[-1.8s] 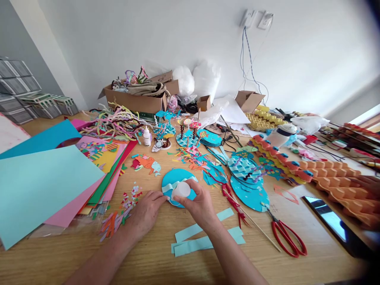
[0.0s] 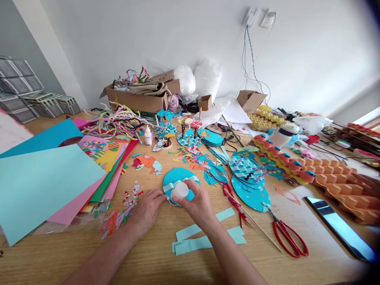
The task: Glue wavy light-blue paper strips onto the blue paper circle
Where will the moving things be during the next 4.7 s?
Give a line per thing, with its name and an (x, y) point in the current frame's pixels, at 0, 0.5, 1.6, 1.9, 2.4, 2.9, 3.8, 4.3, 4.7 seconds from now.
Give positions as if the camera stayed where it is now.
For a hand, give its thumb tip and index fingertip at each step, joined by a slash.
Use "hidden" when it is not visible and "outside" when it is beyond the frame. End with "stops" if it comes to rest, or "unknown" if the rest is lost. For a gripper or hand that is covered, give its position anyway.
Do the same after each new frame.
white plastic glue bottle: (180, 191) (181, 190) (216, 179) stops
left hand: (154, 203)/(171, 197) (153, 203)/(170, 198) (183, 225)/(200, 221) (191, 218)/(204, 207) (193, 212)/(204, 201) stops
right hand: (173, 193)/(179, 192) (172, 194)/(177, 191) (210, 181)/(213, 179) (209, 180)/(212, 179) stops

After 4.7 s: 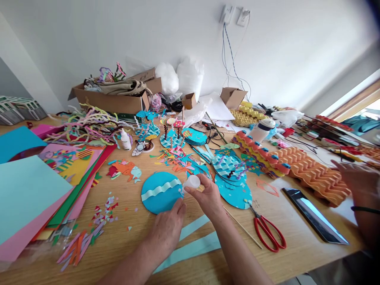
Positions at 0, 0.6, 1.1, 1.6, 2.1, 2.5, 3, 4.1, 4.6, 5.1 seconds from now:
white plastic glue bottle: (192, 183) (200, 179) (213, 181) (205, 182) (195, 192) (187, 197) (188, 199) stops
left hand: (173, 218)/(185, 206) (173, 219)/(184, 207) (174, 222)/(189, 210) (201, 215)/(200, 196) (166, 250)/(180, 252) (154, 229)/(169, 219) stops
right hand: (185, 185)/(190, 184) (197, 180)/(202, 177) (218, 178)/(216, 178) (213, 178)/(212, 179) (200, 188)/(202, 186) (183, 197)/(192, 187) (189, 197)/(195, 191) (186, 202)/(193, 194) (186, 202)/(192, 195) (189, 201)/(196, 193)

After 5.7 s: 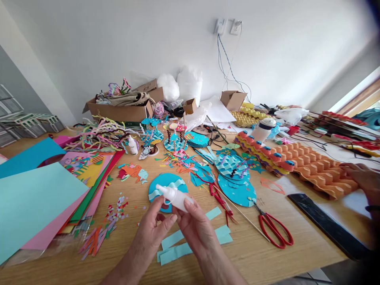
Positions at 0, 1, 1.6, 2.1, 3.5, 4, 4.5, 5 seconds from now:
white plastic glue bottle: (176, 197) (151, 158) stops
light-blue paper strip: (178, 235) (178, 235) (178, 235) (183, 231) (174, 219) (185, 219) (173, 195) (170, 190)
left hand: (173, 213)/(172, 195) (153, 165)/(151, 159) (142, 175)/(142, 169) (169, 226)/(178, 219) (169, 223)/(165, 227) (183, 221)/(177, 226) (165, 201)/(162, 197) (163, 193)/(161, 194)
right hand: (186, 200)/(186, 195) (211, 225)/(208, 225) (203, 223)/(197, 219) (200, 225)/(197, 226) (203, 205)/(199, 191) (198, 201)/(194, 202) (194, 188)/(192, 189) (194, 188)/(190, 190)

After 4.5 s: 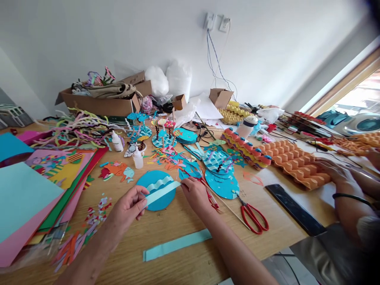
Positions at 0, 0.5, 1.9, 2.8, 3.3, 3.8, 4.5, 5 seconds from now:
light-blue paper strip: (158, 194) (155, 189) (153, 190) (153, 190) (158, 192) (165, 191) (165, 191) (164, 188)
thin wooden skewer: (226, 204) (226, 204) (226, 204) (226, 204) (226, 204) (222, 200) (195, 208) (189, 208)
left hand: (150, 199)/(148, 195) (148, 192)/(146, 192) (146, 197)/(146, 196) (145, 198)/(144, 196) (150, 198)/(150, 197) (155, 196)/(152, 195) stops
right hand: (182, 184)/(179, 185) (181, 184)/(178, 186) (177, 189)/(177, 193) (181, 189)/(175, 188) (180, 190)/(173, 189) (225, 197)/(224, 199) (197, 211)/(189, 203) (194, 216)/(183, 207)

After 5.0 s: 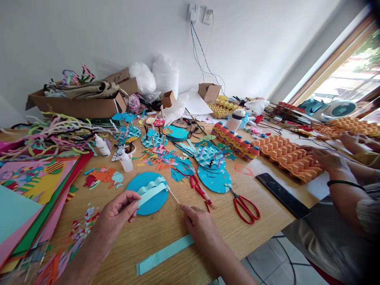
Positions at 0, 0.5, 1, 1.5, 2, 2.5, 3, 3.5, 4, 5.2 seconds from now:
light-blue paper strip: (148, 194) (148, 194) (149, 197) (151, 196) (152, 195) (149, 193) (155, 183) (163, 178) (163, 178) (158, 183)
thin wooden skewer: (182, 208) (185, 209) (185, 209) (209, 202) (216, 205) stops
left hand: (142, 201)/(140, 201) (141, 202)/(139, 201) (140, 202)/(140, 201) (142, 201)/(140, 199) (144, 199)/(143, 198) (145, 195)/(143, 195) (153, 182)/(151, 182) (164, 171)/(162, 169) (161, 175)/(161, 173) (154, 183)/(155, 181)
right hand: (188, 215)/(177, 207) (188, 212)/(179, 205) (186, 210)/(178, 205) (207, 203)/(202, 199) (212, 199)/(207, 195) (176, 188)/(168, 182) (175, 189)/(167, 183) (170, 192)/(167, 183) (169, 190)/(166, 184) (167, 183)/(166, 185)

